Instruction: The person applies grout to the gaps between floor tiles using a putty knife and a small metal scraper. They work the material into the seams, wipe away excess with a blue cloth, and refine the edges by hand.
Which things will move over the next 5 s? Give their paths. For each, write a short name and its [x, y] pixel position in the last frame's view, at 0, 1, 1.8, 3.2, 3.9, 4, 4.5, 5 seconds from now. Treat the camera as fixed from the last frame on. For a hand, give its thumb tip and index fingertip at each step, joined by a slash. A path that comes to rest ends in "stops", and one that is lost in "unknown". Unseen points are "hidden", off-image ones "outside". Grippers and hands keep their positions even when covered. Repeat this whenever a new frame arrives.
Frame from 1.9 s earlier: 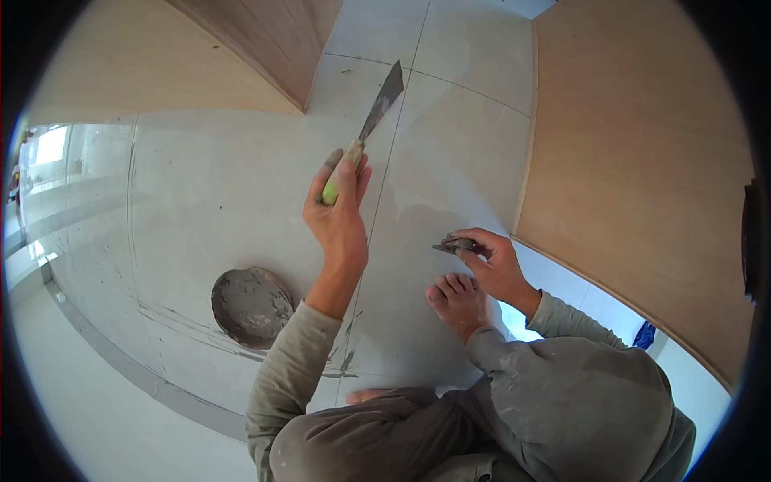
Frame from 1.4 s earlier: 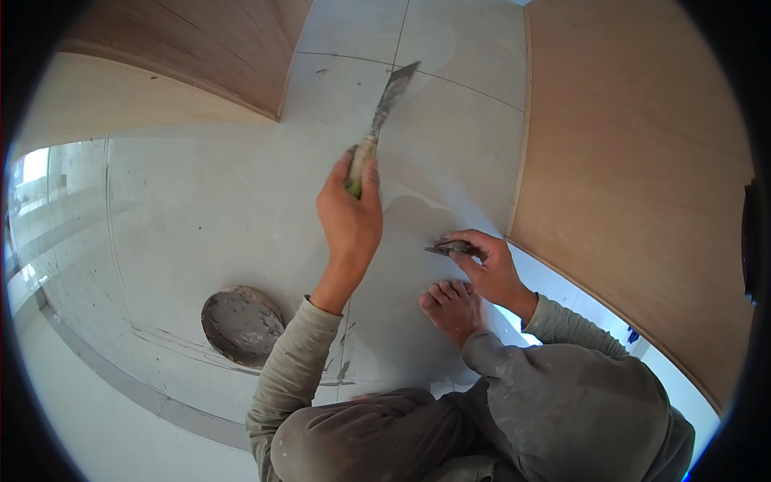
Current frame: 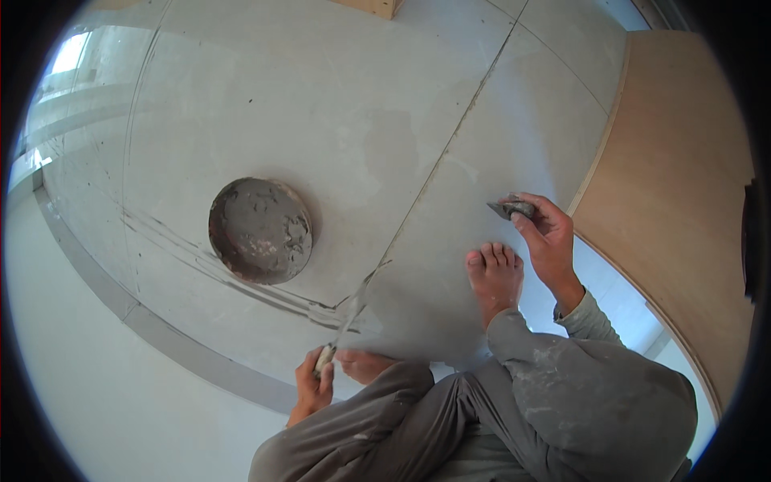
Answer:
putty knife with green handle: [342, 330] [270, 336] [271, 333] [240, 257] [253, 261] [252, 265] [246, 266] [246, 265]
small dark grout scraper: [511, 208] [442, 135] [503, 94] [291, 260] [525, 55] [489, 80] [503, 54] [472, 94]
left hand: [333, 364]/[328, 349] [284, 356]/[291, 342] [279, 358]/[285, 339] [262, 277]/[265, 262] [283, 281]/[272, 270] [282, 286]/[263, 274] [267, 304]/[262, 273] [272, 303]/[263, 273]
right hand: [520, 216]/[515, 196] [455, 128]/[438, 119] [525, 110]/[509, 85] [308, 256]/[291, 251] [530, 66]/[526, 48] [498, 94]/[491, 75] [510, 59]/[506, 45] [493, 115]/[481, 96]

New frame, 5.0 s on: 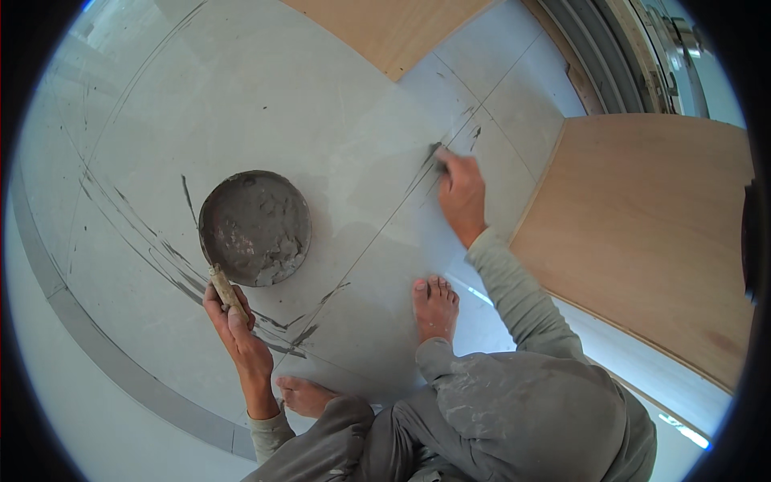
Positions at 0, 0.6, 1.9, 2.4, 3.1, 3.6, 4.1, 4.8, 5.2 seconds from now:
putty knife with green handle: [210, 260] [252, 253] [222, 255] [214, 267] [211, 277] [215, 275] [191, 257] [180, 289] [181, 294]
small dark grout scraper: [437, 153] [408, 217] [396, 234] [433, 190] [384, 238] [368, 306] [269, 197] [399, 213] [400, 243]
left hand: [231, 305]/[223, 275] [251, 284]/[217, 266] [249, 290]/[235, 267] [244, 298]/[228, 276] [243, 311]/[228, 288] [244, 306]/[230, 285] [226, 264]/[209, 267] [222, 292]/[208, 293] [220, 299]/[207, 300]
right hand: [450, 172]/[444, 156] [420, 225]/[411, 209] [406, 242]/[396, 224] [434, 198]/[429, 179] [413, 245]/[388, 234] [386, 304]/[361, 299] [287, 201]/[273, 193] [406, 221]/[397, 205] [408, 255]/[388, 241]

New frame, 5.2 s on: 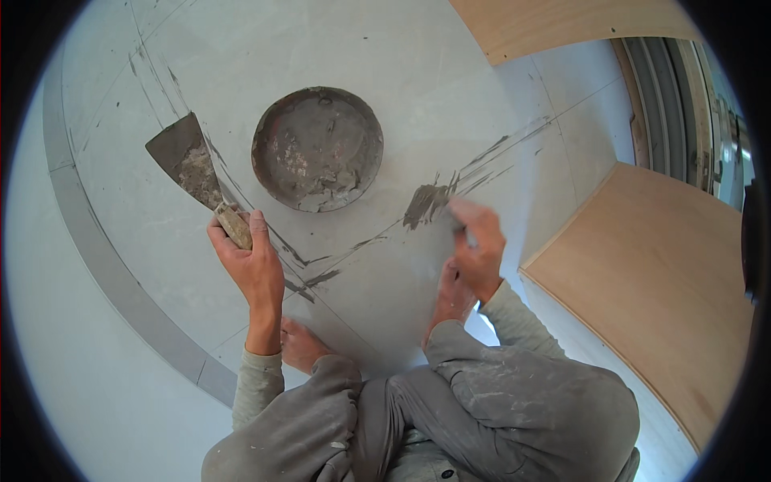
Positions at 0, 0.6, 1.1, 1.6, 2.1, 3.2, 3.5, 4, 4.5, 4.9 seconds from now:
putty knife with green handle: [210, 194] [211, 194] [205, 196] [203, 199] [210, 195] [203, 196] [205, 192] [212, 189] [246, 184] [248, 183]
small dark grout scraper: [453, 213] [377, 263] [413, 232] [441, 203] [349, 273] [486, 172] [442, 195] [519, 157] [374, 254] [551, 146]
left hand: [253, 210]/[236, 208] [256, 209]/[240, 208] [253, 210]/[236, 209] [251, 214]/[235, 211] [257, 211]/[241, 208] [250, 211]/[237, 209] [251, 211]/[237, 209] [254, 211]/[241, 209] [290, 207]/[272, 199] [292, 206]/[274, 198]
right hand: [455, 227]/[444, 207] [400, 267]/[381, 253] [424, 244]/[410, 222] [429, 225]/[431, 198] [373, 276]/[353, 261] [477, 195]/[479, 170] [448, 212]/[452, 187] [515, 165]/[519, 154] [395, 258]/[390, 243] [551, 149]/[554, 141]

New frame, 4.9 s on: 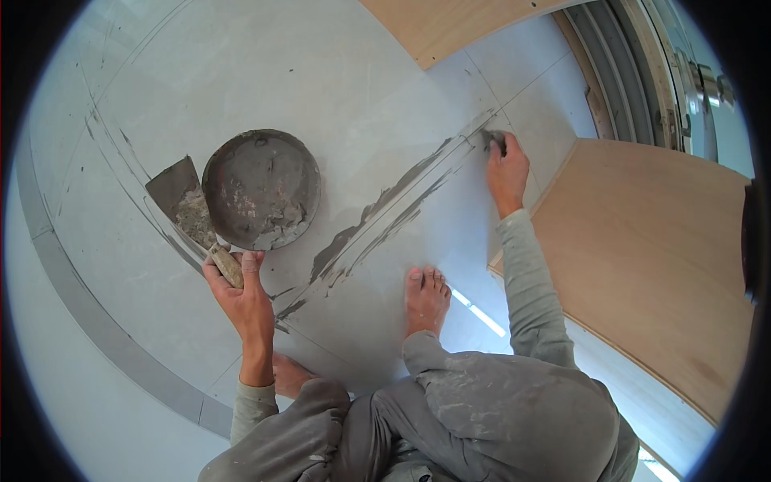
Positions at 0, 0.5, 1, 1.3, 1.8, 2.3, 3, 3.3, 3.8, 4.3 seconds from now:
putty knife with green handle: [204, 235] [199, 234] [181, 306] [186, 349] [224, 408] [247, 406] [261, 404] [263, 402] [262, 399] [244, 415]
small dark grout scraper: [494, 140] [386, 208] [312, 297] [328, 269] [345, 262] [327, 304] [349, 302] [343, 299] [343, 319] [459, 246]
round bowl of grout: [260, 190] [252, 188] [277, 207] stops
left hand: [245, 249]/[230, 244] [238, 248]/[224, 240] [219, 305]/[205, 301] [219, 343]/[205, 338] [250, 398]/[240, 398] [272, 399]/[263, 399] [285, 401]/[275, 399] [288, 400]/[278, 399] [289, 397]/[277, 395] [276, 414]/[265, 410]
right hand: [494, 143]/[496, 134] [392, 214]/[388, 200] [333, 289]/[320, 278] [340, 276]/[324, 266] [356, 267]/[341, 256] [352, 306]/[335, 307] [365, 303]/[350, 305] [364, 301]/[351, 305] [359, 323]/[345, 324] [459, 251]/[460, 234]

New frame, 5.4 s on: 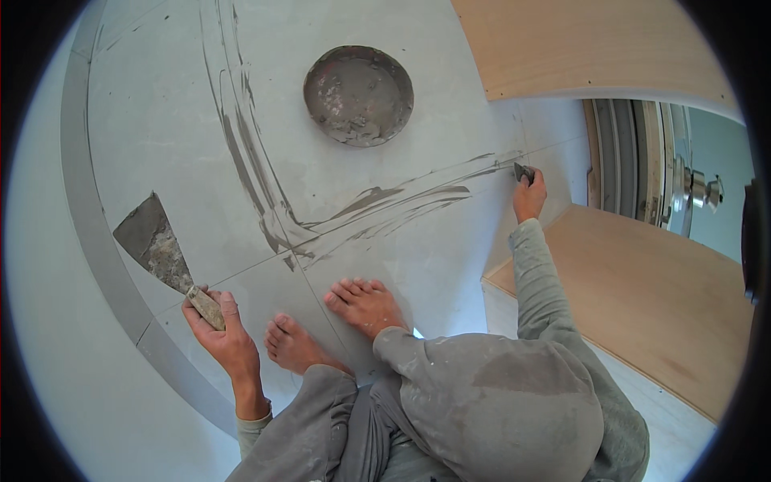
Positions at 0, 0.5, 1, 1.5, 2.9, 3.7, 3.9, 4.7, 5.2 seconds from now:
putty knife with green handle: [177, 277] [180, 274] [178, 272] [176, 270] [192, 276] [192, 275] [193, 281] [230, 307] [214, 324]
small dark grout scraper: [523, 172] [478, 183] [358, 232] [417, 217] [259, 52] [240, 68] [254, 121] [227, 198] [189, 202]
left hand: [224, 292]/[207, 286] [225, 291]/[209, 284] [222, 286]/[205, 280] [222, 286]/[203, 279] [230, 286]/[215, 284] [231, 285]/[214, 283] [230, 288]/[214, 286] [250, 327]/[243, 332] [236, 330]/[235, 329]
right hand: [526, 176]/[527, 168] [482, 186]/[484, 177] [368, 240]/[359, 222] [418, 220]/[419, 204] [270, 50]/[260, 48] [255, 64]/[245, 65] [271, 115]/[259, 115] [241, 190]/[222, 192] [202, 195]/[181, 200]

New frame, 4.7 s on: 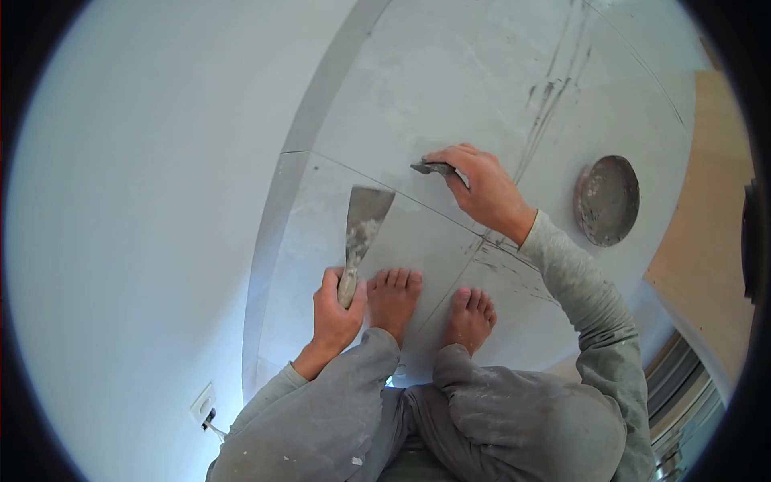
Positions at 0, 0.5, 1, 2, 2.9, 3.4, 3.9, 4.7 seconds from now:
putty knife with green handle: [357, 249] [329, 249] [358, 216] [343, 179] [422, 210] [510, 256] [527, 279] [325, 284]
small dark grout scraper: [434, 167] [399, 148] [469, 166] [506, 169] [582, 220] [613, 268] [620, 256] [531, 181]
left hand: [362, 282]/[351, 277] [348, 274]/[345, 267] [360, 227]/[381, 219] [364, 175]/[380, 189] [441, 212]/[453, 222] [525, 255]/[535, 272] [537, 293]/[533, 310] [343, 305]/[338, 314]
right hand: [451, 174]/[434, 158] [419, 154]/[394, 140] [478, 172]/[465, 155] [512, 175]/[503, 157] [583, 227]/[582, 209] [611, 273]/[617, 256] [615, 263]/[623, 244] [536, 189]/[530, 168]

